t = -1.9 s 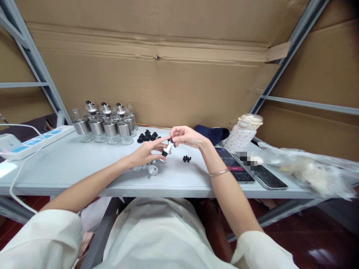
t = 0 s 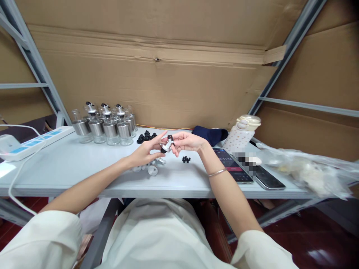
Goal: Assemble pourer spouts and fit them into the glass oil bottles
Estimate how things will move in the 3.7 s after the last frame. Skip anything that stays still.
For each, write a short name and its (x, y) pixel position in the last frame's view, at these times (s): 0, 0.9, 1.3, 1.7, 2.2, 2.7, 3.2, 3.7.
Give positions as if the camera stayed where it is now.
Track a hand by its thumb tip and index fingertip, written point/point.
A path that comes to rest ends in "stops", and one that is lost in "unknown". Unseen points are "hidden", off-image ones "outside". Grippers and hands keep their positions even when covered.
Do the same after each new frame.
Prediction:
left hand: (164, 155)/(168, 132) (163, 153)/(165, 128) (163, 153)/(165, 128) (163, 154)/(168, 131) (163, 155)/(169, 135) stops
right hand: (176, 144)/(167, 144) (174, 139)/(171, 136) (175, 139)/(171, 134) (173, 141)/(169, 136) (174, 142)/(166, 142) (174, 146)/(162, 144) (173, 146)/(160, 140) (174, 145)/(165, 145)

